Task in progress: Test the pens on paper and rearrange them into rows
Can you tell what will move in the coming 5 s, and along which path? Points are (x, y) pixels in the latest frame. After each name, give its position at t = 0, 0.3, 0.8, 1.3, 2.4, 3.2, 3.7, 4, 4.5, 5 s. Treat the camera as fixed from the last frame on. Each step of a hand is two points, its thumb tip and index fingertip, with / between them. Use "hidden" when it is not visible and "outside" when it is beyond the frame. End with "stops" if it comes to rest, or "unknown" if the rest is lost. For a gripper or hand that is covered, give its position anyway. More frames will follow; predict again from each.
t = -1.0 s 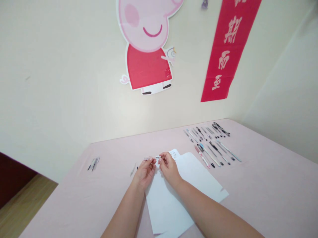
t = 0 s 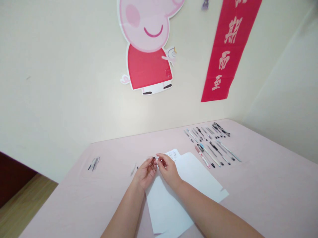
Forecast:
black ink refill: hidden hidden (139, 176) hidden (142, 159) (143, 157) (148, 159) (152, 159) (154, 158) (156, 155)
clear and black pen cap: (156, 158) (160, 157) (158, 167) (158, 169) (161, 159) (160, 160) (161, 165) stops
left hand: (153, 159)/(153, 159) (151, 156)/(152, 156) (139, 166)/(137, 166) (140, 170)/(139, 169) (151, 158)/(151, 158) (152, 156)/(151, 160) (155, 158)/(155, 163) (155, 158)/(156, 158) (146, 158)/(146, 153) (134, 168)/(133, 166)

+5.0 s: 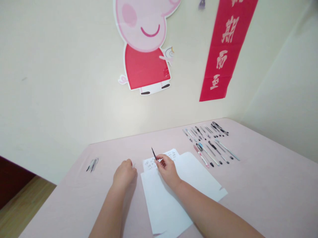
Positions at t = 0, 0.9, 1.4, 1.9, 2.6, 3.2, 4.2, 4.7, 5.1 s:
gray pen barrel: (133, 166) (138, 158) (135, 154) (134, 153) (136, 155) (138, 157) (139, 157) (142, 155) (141, 155)
black ink refill: (155, 155) (155, 156) (153, 156) (152, 156) (151, 159) stops
left hand: (132, 168)/(132, 167) (144, 158)/(143, 157) (140, 154)/(140, 153) (139, 154)/(139, 152) (142, 156)/(141, 155) (144, 158)/(143, 157) (143, 159)/(142, 156) (143, 156)/(144, 152) (143, 157)/(143, 150)
right hand: (157, 162)/(156, 159) (158, 162)/(156, 159) (158, 163)/(156, 159) (158, 163)/(156, 160) (157, 163)/(155, 161) (156, 164)/(154, 162) (157, 163)/(153, 162) (155, 164)/(150, 158) (155, 164)/(149, 159)

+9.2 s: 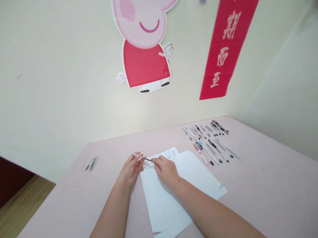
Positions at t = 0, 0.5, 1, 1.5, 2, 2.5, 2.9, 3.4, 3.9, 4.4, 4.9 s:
gray pen barrel: (138, 156) (139, 155) (142, 156) (145, 157) (145, 157) (145, 157) (145, 158) (145, 158) (139, 154) stops
clear and black pen cap: (158, 166) (159, 165) (159, 165) (159, 163) (159, 164) (160, 164) (159, 164) (159, 164) (159, 160) (158, 161) (156, 159)
left hand: (141, 156)/(139, 153) (142, 156)/(141, 152) (145, 157)/(144, 153) (148, 159)/(148, 154) (146, 159)/(147, 154) (147, 159)/(147, 154) (147, 159)/(148, 155) (147, 159)/(148, 155) (142, 154)/(141, 151) (142, 155)/(141, 150) (141, 154)/(140, 153)

